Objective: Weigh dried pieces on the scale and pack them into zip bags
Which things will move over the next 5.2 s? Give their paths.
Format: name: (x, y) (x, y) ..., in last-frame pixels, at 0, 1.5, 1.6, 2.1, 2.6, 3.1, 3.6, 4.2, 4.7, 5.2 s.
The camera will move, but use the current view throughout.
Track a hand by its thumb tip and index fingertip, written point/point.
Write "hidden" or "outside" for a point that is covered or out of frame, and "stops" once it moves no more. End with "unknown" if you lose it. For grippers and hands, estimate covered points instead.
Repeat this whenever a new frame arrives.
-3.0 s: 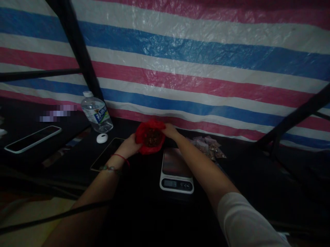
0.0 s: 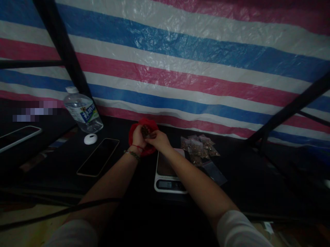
small clear plastic cup: (150, 136) (146, 135) (147, 135) (146, 134) (158, 133) (176, 152) (177, 153) (175, 152) (178, 153) (178, 153)
small portion of brown dried pieces: (145, 131) (142, 130) (143, 130) (144, 131) (158, 131) (176, 149) (177, 150) (175, 150) (177, 152) (178, 152)
left hand: (142, 124)/(144, 127) (136, 123)/(143, 127) (138, 123)/(144, 126) (133, 120)/(144, 122) (140, 124)/(142, 127) (153, 139)/(152, 136) (153, 137)/(150, 136) (151, 135)/(146, 134) (149, 135)/(145, 135) (147, 133)/(143, 134)
right hand: (146, 141)/(149, 137) (142, 140)/(143, 138) (142, 140)/(142, 136) (142, 139)/(142, 134) (154, 137)/(155, 129) (175, 157)/(173, 147) (178, 155)/(177, 141) (173, 157)/(173, 148) (177, 158)/(177, 141) (177, 157)/(177, 140)

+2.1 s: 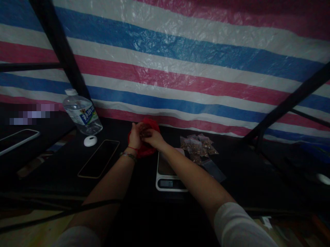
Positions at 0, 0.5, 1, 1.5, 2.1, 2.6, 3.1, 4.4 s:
small clear plastic cup: (146, 134) (158, 133) (176, 151) (178, 152) (176, 151) (178, 152) (179, 153) (183, 151)
small portion of brown dried pieces: (144, 131) (158, 131) (176, 149) (178, 150) (176, 150) (178, 151) (178, 151) (183, 150)
left hand: (133, 121)/(144, 123) (140, 125)/(142, 128) (153, 140)/(152, 137) (153, 137)/(150, 137) (151, 135)/(145, 134) (149, 135)/(145, 135) (147, 134)/(143, 135) (175, 153)/(171, 153)
right hand: (143, 140)/(142, 135) (154, 137)/(155, 129) (175, 156)/(172, 147) (178, 154)/(177, 140) (174, 156)/(173, 148) (177, 157)/(176, 140) (177, 156)/(177, 140) (181, 156)/(178, 148)

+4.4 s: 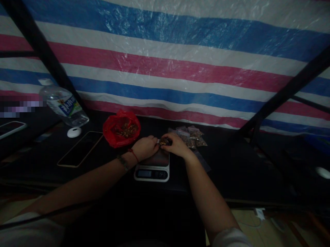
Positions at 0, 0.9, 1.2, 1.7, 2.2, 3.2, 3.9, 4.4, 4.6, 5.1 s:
small clear zip bag: hidden hidden hidden hidden hidden (195, 156) (178, 139) (150, 125) (152, 124) (148, 127)
handful of brown dried pieces: hidden (155, 147) (152, 148) (146, 149) stops
left hand: (158, 145)/(155, 145) (158, 140)/(157, 142) (156, 135)/(155, 139) (142, 127)/(144, 134) (146, 141)/(148, 140) (144, 132)/(144, 135) (143, 131)/(147, 134) (148, 130)/(148, 131) (150, 125)/(149, 129) (151, 132)/(151, 134)
right hand: (163, 147)/(161, 140) (163, 149)/(160, 137) (160, 151)/(159, 138) (177, 129)/(174, 129) (178, 129)/(175, 131) (193, 160)/(199, 154) (183, 143)/(179, 139) (155, 127)/(150, 124) (158, 125)/(153, 122) (151, 136)/(151, 131)

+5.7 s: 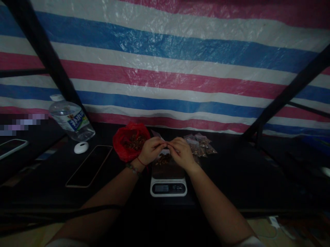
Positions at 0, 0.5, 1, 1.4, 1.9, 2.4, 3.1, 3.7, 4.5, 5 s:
small clear plastic cup: hidden hidden hidden hidden hidden hidden (175, 148) (172, 145) (178, 141) (172, 140)
small clear zip bag: (159, 138) (159, 138) (159, 140) (163, 139) (160, 141) (164, 148) (159, 144) (163, 146) (155, 144) (148, 140)
left hand: (166, 145)/(167, 147) (167, 147)/(167, 149) (164, 146)/(165, 149) (163, 145)/(162, 150) (166, 148)/(165, 152) (167, 155)/(171, 139) (164, 149)/(163, 138) (169, 153)/(167, 143) (157, 136)/(158, 134) (146, 130)/(153, 131)
right hand: (168, 146)/(164, 144) (170, 147)/(165, 142) (169, 146)/(168, 146) (172, 144)/(170, 142) (170, 147)/(163, 144) (164, 153)/(164, 147) (173, 154)/(170, 145) (170, 150)/(170, 142) (176, 145)/(173, 132) (171, 145)/(169, 135)

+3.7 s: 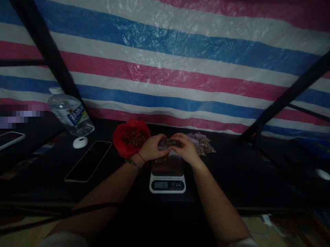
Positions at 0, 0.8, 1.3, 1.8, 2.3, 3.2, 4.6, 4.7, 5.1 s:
small clear zip bag: (163, 143) (155, 141) (149, 137) (149, 138) (150, 138) (155, 141) (157, 141) (155, 140) (153, 139)
left hand: (169, 151)/(167, 140) (158, 133)/(159, 132) (146, 127)/(153, 128) (147, 128)/(156, 129) (146, 127)/(156, 129) (160, 141)/(162, 138) (163, 146)/(163, 140) (162, 143)/(162, 137) (160, 140)/(160, 135)
right hand: (170, 147)/(170, 140) (176, 143)/(174, 130) (170, 143)/(169, 133) (157, 163)/(155, 154) (161, 163)/(157, 159) (165, 156)/(160, 157) (175, 140)/(168, 140) (173, 146)/(168, 144) (167, 156)/(163, 154)

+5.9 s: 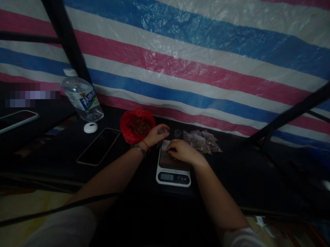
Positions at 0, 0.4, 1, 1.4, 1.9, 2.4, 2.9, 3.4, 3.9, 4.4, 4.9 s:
small clear zip bag: (162, 131) (162, 131) (166, 137) (168, 140) (168, 140) (166, 134) (162, 130) (162, 130) (163, 131) (167, 138) (167, 139)
handful of brown dried pieces: (171, 152) (175, 154) (174, 148) (173, 140) (170, 139) (167, 135) hidden hidden hidden hidden hidden
left hand: (169, 134)/(169, 130) (169, 134)/(169, 130) (171, 143)/(173, 136) (173, 149)/(175, 140) (173, 147)/(175, 139) (172, 138)/(172, 132) (168, 132)/(168, 129) (169, 133)/(168, 130) (169, 134)/(169, 130) (172, 143)/(173, 139) (172, 144)/(173, 139)
right hand: (171, 152)/(167, 153) (176, 159)/(170, 154) (176, 150)/(170, 149) (172, 141)/(168, 138) (169, 137)/(168, 136) (177, 133)/(171, 131) (169, 147)/(167, 148) (171, 154)/(168, 154) (174, 153)/(169, 155) (173, 140)/(169, 139) (172, 139)/(167, 137)

